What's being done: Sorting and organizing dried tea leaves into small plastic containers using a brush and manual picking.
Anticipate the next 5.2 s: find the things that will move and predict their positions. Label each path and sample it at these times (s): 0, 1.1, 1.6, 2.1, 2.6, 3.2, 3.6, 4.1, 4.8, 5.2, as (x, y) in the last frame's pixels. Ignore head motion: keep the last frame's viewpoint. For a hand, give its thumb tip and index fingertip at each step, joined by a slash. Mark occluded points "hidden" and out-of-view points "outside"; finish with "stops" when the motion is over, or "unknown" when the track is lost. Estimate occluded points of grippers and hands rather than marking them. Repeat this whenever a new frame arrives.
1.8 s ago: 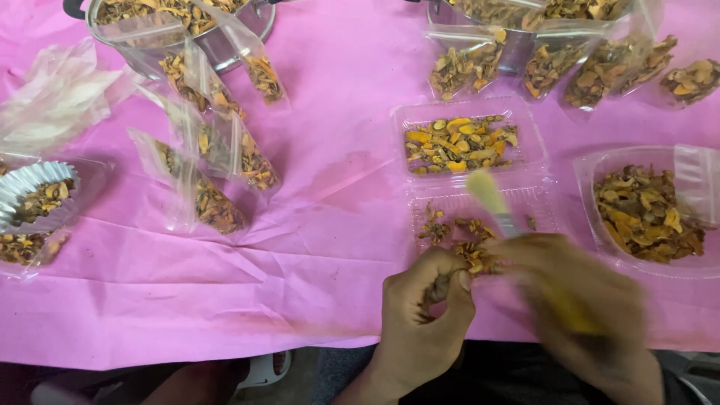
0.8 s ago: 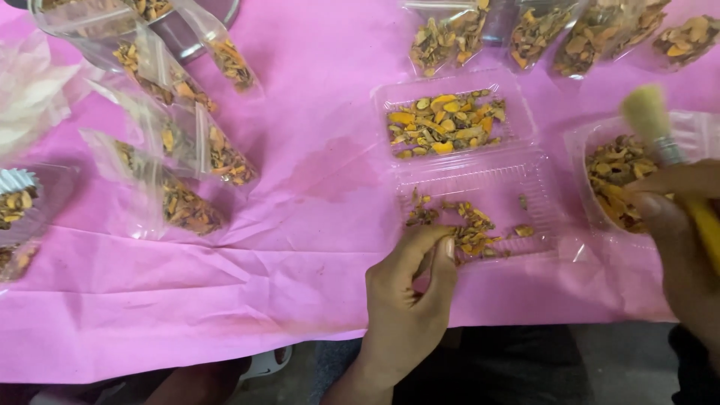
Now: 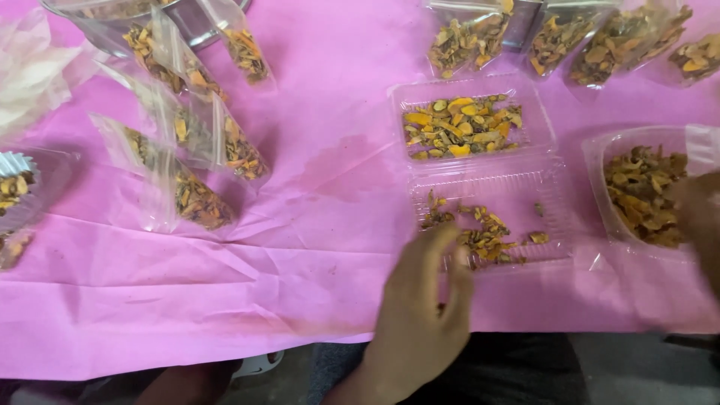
yellow-handled paintbrush: (577, 262) (579, 231) (577, 249) (548, 299) (584, 281) (526, 283) (581, 320) (671, 227) (705, 302) (670, 315)
left hand: (465, 257)/(466, 229) (441, 256)/(451, 224) (477, 263)/(476, 271) (463, 256)/(467, 254) (472, 262)/(473, 269) (465, 281)/(464, 286) (453, 285)/(444, 297) (460, 266)/(454, 244) (485, 255)/(506, 246) (514, 251)/(510, 212)

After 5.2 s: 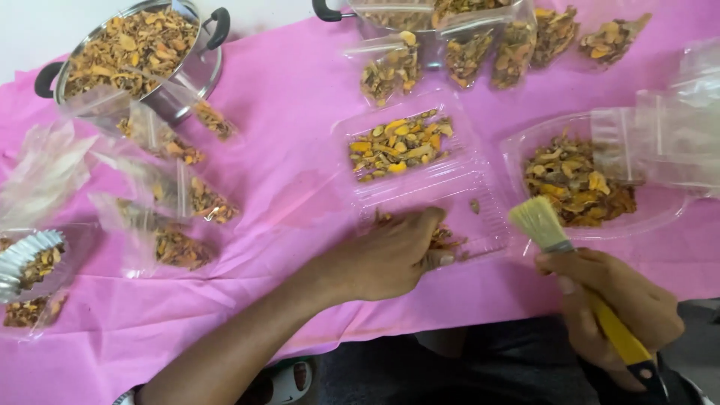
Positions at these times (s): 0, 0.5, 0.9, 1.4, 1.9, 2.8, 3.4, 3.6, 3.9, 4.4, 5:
yellow-handled paintbrush: (587, 295) (581, 294) (569, 283) (525, 291) (514, 287) (540, 246) (555, 294) (565, 302) (562, 302) (545, 291) (574, 260)
pinch of dried tea pieces: hidden hidden (430, 218) (416, 211) (422, 217) hidden hidden hidden hidden hidden hidden
left hand: (443, 254)/(446, 219) (394, 257)/(418, 260) (427, 224)/(420, 231) (414, 212)/(413, 223) (419, 218)/(415, 228) (434, 239)/(414, 245) (570, 161)/(555, 172) (591, 140)/(601, 151) (424, 198)/(455, 160) (411, 249)/(402, 247) (429, 218)/(410, 228)
right hand: (567, 302)/(540, 265) (558, 282)/(565, 245) (546, 280)/(543, 246) (503, 277)/(495, 268) (490, 286)/(483, 259) (496, 224)/(503, 239) (541, 268)/(539, 256) (544, 273)/(538, 264) (544, 277)/(538, 263) (526, 266)/(523, 260) (575, 245)/(542, 244)

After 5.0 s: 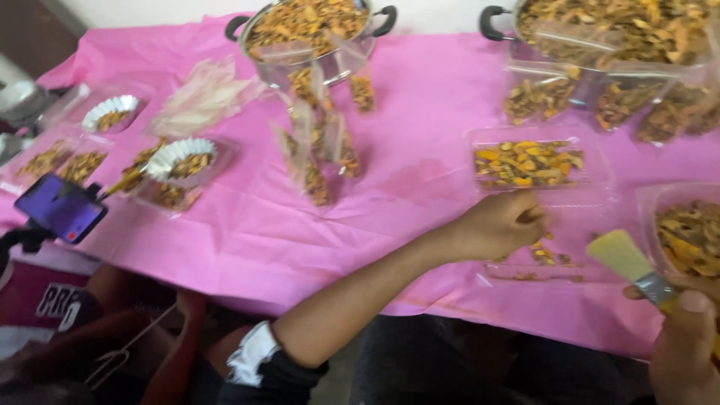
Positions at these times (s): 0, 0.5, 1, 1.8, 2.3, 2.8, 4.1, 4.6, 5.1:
yellow-handled paintbrush: (681, 309) hidden hidden (635, 304) (639, 308) (631, 279) (538, 230) (644, 253) (628, 272)
left hand: (548, 224)/(526, 227) (535, 203)/(565, 193) (577, 210)/(571, 221) outside/(712, 211) (650, 193)/(649, 204) (521, 249)/(518, 244) (491, 252)/(501, 234) (514, 255)/(529, 241) (492, 265)/(549, 245)

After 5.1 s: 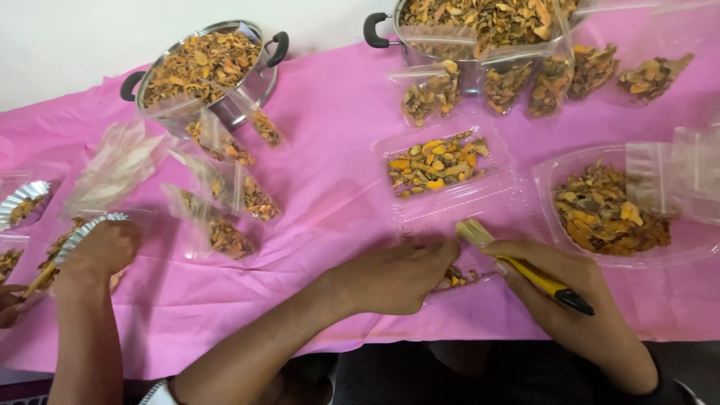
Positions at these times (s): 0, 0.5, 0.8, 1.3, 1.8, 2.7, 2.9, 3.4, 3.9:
yellow-handled paintbrush: (520, 266) (537, 257) (565, 250) (558, 252) (508, 286) (539, 293) (538, 294) (538, 290) (559, 291)
left hand: (409, 282)/(459, 248) (438, 267)/(462, 263) (455, 217)/(450, 227) (435, 207)/(433, 219) (433, 205)/(432, 218) (464, 199)/(460, 212) (568, 176)/(557, 190) (567, 171)/(576, 180) (416, 283)/(421, 269)
right hand: (500, 274)/(487, 252) (519, 260)/(505, 239) (552, 242)/(542, 230) (542, 246)/(536, 245) (500, 268)/(490, 268) (527, 281)/(520, 267) (524, 283)/(516, 265) (524, 277)/(518, 264) (530, 271)/(519, 270)

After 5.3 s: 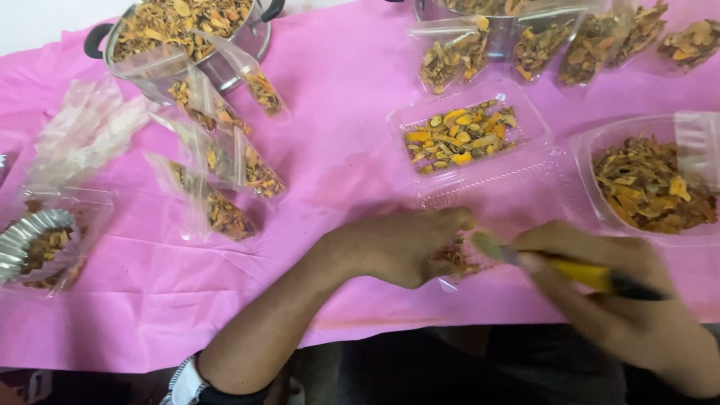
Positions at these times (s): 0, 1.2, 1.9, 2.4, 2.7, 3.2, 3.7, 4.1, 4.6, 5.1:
yellow-handled paintbrush: (557, 266) (596, 249) (538, 271) (560, 279) (535, 281) (560, 277) (544, 272) (533, 255) (627, 275) (638, 289)
clear hinged clamshell container: (477, 177) (469, 179) (471, 186) (471, 186) (471, 186) (471, 186) (453, 189) (446, 205) (421, 220) (438, 225)
left hand: (449, 272)/(462, 246) (442, 246)/(458, 255) (467, 195)/(471, 203) (540, 164)/(528, 179) (648, 136)/(632, 158) (494, 173)/(510, 157) (413, 204)/(434, 175) (392, 202)/(419, 195) (389, 191)/(437, 191) (448, 209)/(432, 214)
right hand: (528, 266)/(504, 255) (581, 237)/(564, 230) (559, 258)/(548, 250) (555, 269)/(545, 253) (534, 274)/(526, 257) (556, 268)/(551, 253) (552, 289)/(537, 255) (544, 276)/(537, 258) (653, 294)/(648, 277) (665, 305)/(678, 275)

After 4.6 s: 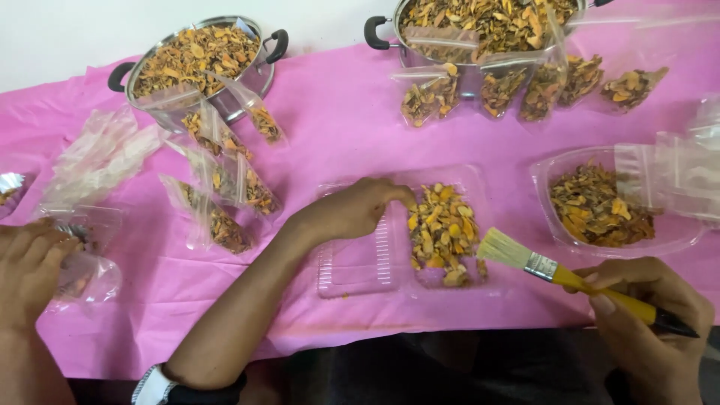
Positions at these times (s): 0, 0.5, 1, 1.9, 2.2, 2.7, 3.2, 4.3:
yellow-handled paintbrush: (579, 281) (590, 293) (565, 278) (475, 239) stops
clear hinged clamshell container: (403, 234) (416, 238) (416, 216) (431, 194) stops
stack of small empty zip bags: (673, 178) (673, 178) (673, 178) (673, 178) (673, 178) (708, 169) outside (670, 122)
left hand: (374, 207)/(417, 208) (425, 224)/(412, 228) (414, 210)/(421, 207) (433, 194)/(425, 199) (433, 192)/(435, 179) (431, 196)/(431, 178) (431, 194)/(431, 178) (433, 195)/(433, 168)
right hand: (597, 295)/(594, 281) (608, 305)/(619, 279) (616, 297)/(595, 270) (521, 230)/(529, 208) (712, 237)/outside outside outside (685, 138)/(707, 122)

